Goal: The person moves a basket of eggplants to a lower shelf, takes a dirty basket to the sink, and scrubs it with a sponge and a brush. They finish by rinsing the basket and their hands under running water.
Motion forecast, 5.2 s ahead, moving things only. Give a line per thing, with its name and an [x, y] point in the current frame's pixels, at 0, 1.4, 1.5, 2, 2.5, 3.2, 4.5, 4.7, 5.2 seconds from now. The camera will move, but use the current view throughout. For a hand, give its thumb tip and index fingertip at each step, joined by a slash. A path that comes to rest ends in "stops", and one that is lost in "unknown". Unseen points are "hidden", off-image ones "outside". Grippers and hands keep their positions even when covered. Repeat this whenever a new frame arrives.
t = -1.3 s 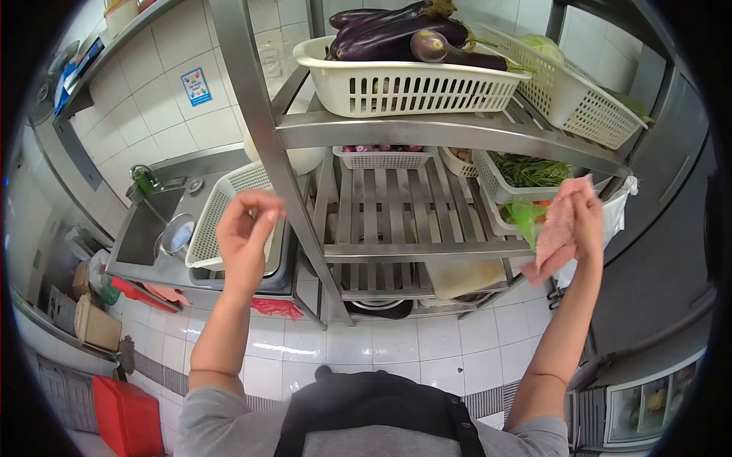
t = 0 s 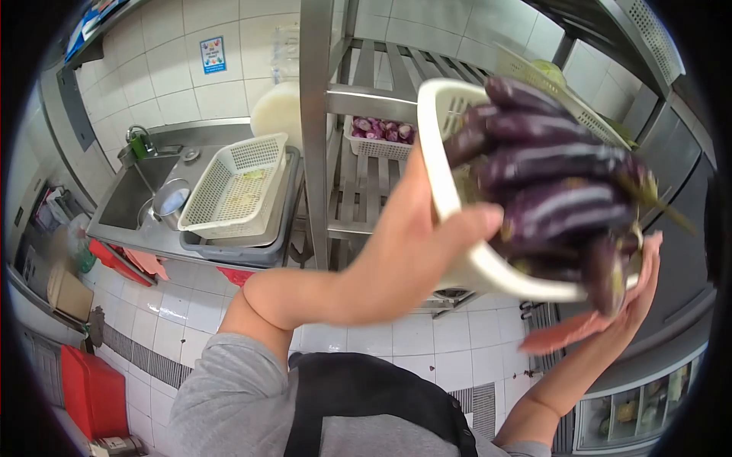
white basket of eggplants: [532, 189] [395, 188] [395, 188] [395, 188] [395, 188] hidden hidden hidden hidden
pink cloth: [578, 327] [444, 257] [443, 266] [353, 227] [341, 236] stops
dirty white plastic basket: [237, 186] [237, 186] [237, 186] [237, 186] [237, 186] [215, 146] [141, 197] [144, 200] [150, 208]
light blue sponge: [173, 201] [173, 201] [173, 201] [173, 201] [173, 201] [173, 201] [173, 201] [183, 201] [157, 188]
left hand: [500, 216]/[486, 135] [358, 268]/[351, 252] [340, 323]/[341, 309] [216, 428]/[223, 428] [207, 391]/[210, 397] [120, 320]/[123, 323] [109, 198]/[109, 192] [115, 199]/[114, 193] [122, 206]/[121, 204]
right hand: [651, 241]/[638, 225] [475, 240]/[468, 236] [467, 256]/[459, 252] [396, 165]/[400, 166] [222, 209]/[227, 194] [202, 116]/[211, 111] [163, 202]/[173, 197] [175, 211]/[188, 197] [146, 202]/[153, 203]

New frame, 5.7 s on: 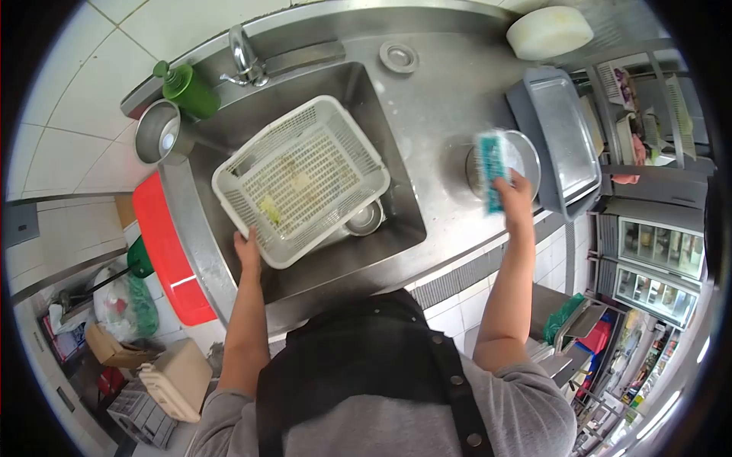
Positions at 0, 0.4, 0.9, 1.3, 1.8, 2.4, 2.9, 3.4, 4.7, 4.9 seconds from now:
teal and white scrub brush: [493, 171] [507, 159] [525, 146] [322, 166] [316, 148] [319, 146] [317, 144] [280, 207] [305, 186] [300, 188]
right hand: [493, 182]/[494, 179] [495, 166]/[506, 164] [509, 140]/[522, 131] [322, 175]/[310, 151] [296, 165]/[299, 143] [296, 166]/[298, 142] [306, 153]/[321, 139] [283, 211]/[281, 198] [303, 193]/[309, 179] [299, 192]/[301, 179]

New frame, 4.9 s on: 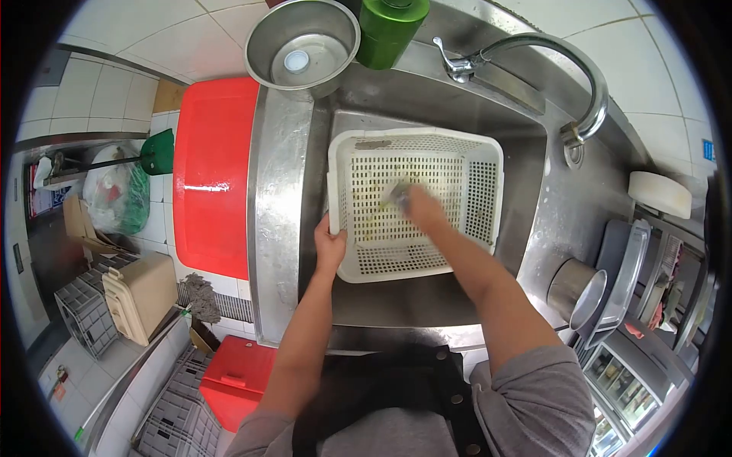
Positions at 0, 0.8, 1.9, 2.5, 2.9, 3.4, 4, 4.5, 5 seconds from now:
teal and white scrub brush: [401, 198] [460, 203] stops
light blue sponge: hidden [605, 300] [425, 174] [413, 179] [411, 189] [427, 173] [437, 164] [378, 160] [369, 196]
right hand: [403, 206]/[413, 194] [602, 294]/[610, 286] [433, 184]/[429, 161] [421, 183]/[416, 171] [414, 194]/[418, 184] [425, 182]/[429, 172] [439, 170]/[440, 163] [385, 165]/[380, 155] [374, 199]/[369, 193]

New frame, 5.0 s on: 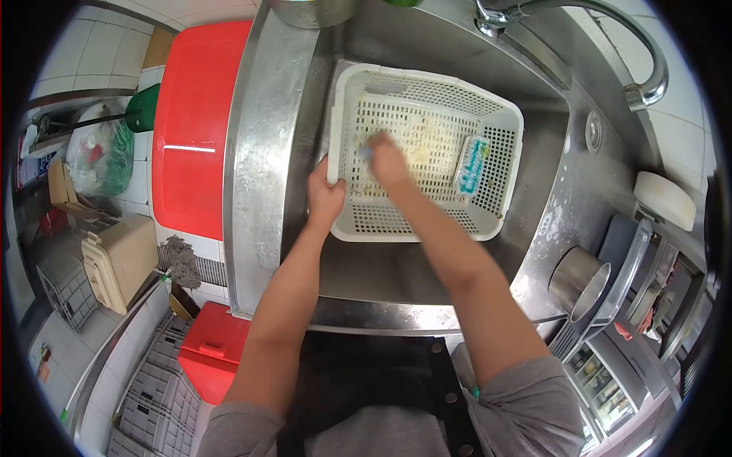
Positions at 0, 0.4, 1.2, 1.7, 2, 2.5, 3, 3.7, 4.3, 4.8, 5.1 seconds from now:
light blue sponge: [369, 151] [439, 175] [358, 176] [348, 204] [468, 211] [465, 233] [463, 221] [467, 217] [504, 166] [526, 141] [449, 178]
right hand: [375, 155]/[370, 148] [433, 180]/[431, 173] [355, 190]/[354, 182] [345, 213]/[348, 207] [461, 210]/[471, 204] [459, 235]/[461, 227] [462, 231]/[467, 223] [472, 217]/[472, 216] [496, 185]/[494, 181] [509, 150]/[508, 139] [444, 180]/[453, 175]

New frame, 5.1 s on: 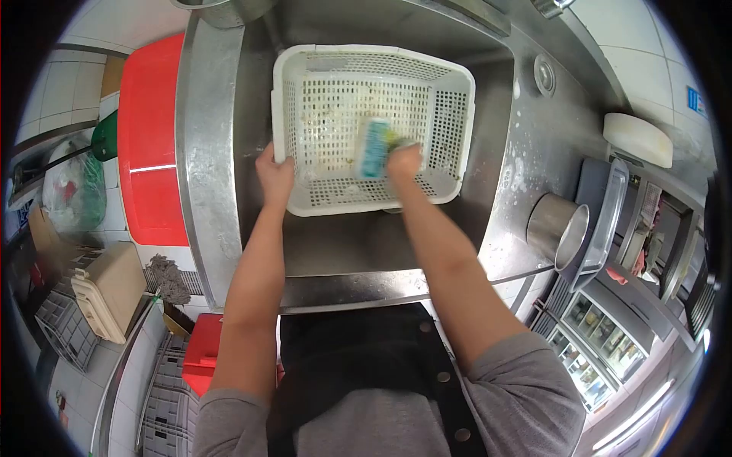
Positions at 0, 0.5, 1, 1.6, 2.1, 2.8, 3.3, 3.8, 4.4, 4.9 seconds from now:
dirty white plastic basket: [372, 129] [373, 128] [371, 130] [371, 125] [369, 130] [398, 161] [421, 163] [436, 202] [417, 201] [425, 199]
light blue sponge: [403, 145] [401, 88] [427, 131] [315, 88] [408, 149] [554, 209] [576, 178] [441, 36] [377, 77] [378, 137]
left hand: [288, 160]/[289, 141] [290, 157]/[291, 138] [290, 158]/[290, 142] [291, 161]/[292, 143] [293, 170]/[292, 139] [307, 189]/[314, 146] [328, 192]/[318, 119] [361, 263]/[345, 183] [353, 253]/[347, 192] [364, 233]/[359, 175]
right hand: [397, 147]/[407, 142] [400, 91]/[402, 86] [426, 141]/[423, 132] [317, 99]/[311, 88] [407, 159]/[407, 143] [536, 220]/[543, 208] [570, 181]/[571, 148] [413, 18]/[433, 17] [397, 29]/[366, 40] [360, 117]/[385, 121]

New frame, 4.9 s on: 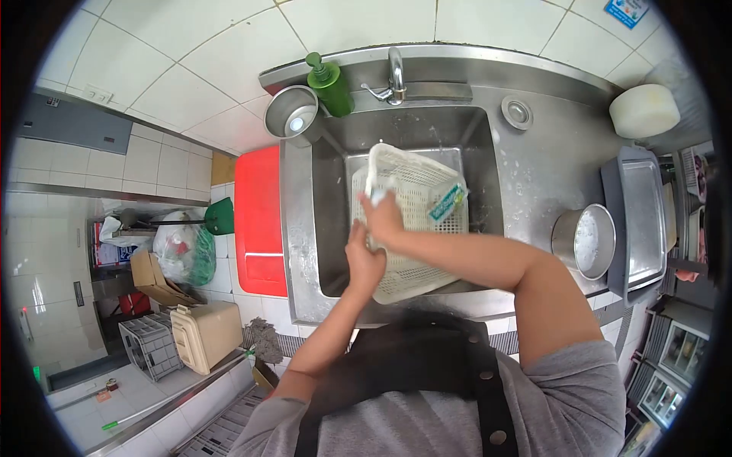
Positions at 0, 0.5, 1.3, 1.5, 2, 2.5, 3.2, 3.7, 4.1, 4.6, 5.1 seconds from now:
dirty white plastic basket: [412, 224] [405, 230] [415, 233] [404, 242] [410, 237] [411, 238] [406, 237] [385, 240] [397, 234] [403, 238] [396, 247]
light blue sponge: [379, 194] [365, 191] [368, 158] [418, 170] [348, 167] [368, 169] [375, 220] [400, 224] [350, 282] [372, 289] [444, 264]
left hand: [377, 248]/[367, 214] [365, 259]/[357, 229] [357, 265]/[350, 226] [340, 286]/[335, 246] [337, 276]/[331, 235] [349, 277]/[344, 238] [338, 276]/[334, 237] [319, 280]/[313, 240] [332, 268]/[328, 229] [339, 269]/[335, 232] [320, 236]/[323, 217]
right hand: [360, 184]/[386, 186] [350, 182]/[373, 189] [352, 172]/[354, 153] [409, 181]/[408, 165] [342, 188]/[332, 169] [367, 177]/[362, 161] [382, 212]/[380, 200] [398, 232]/[396, 216] [353, 286]/[348, 276] [372, 295]/[371, 290] [444, 279]/[433, 262]

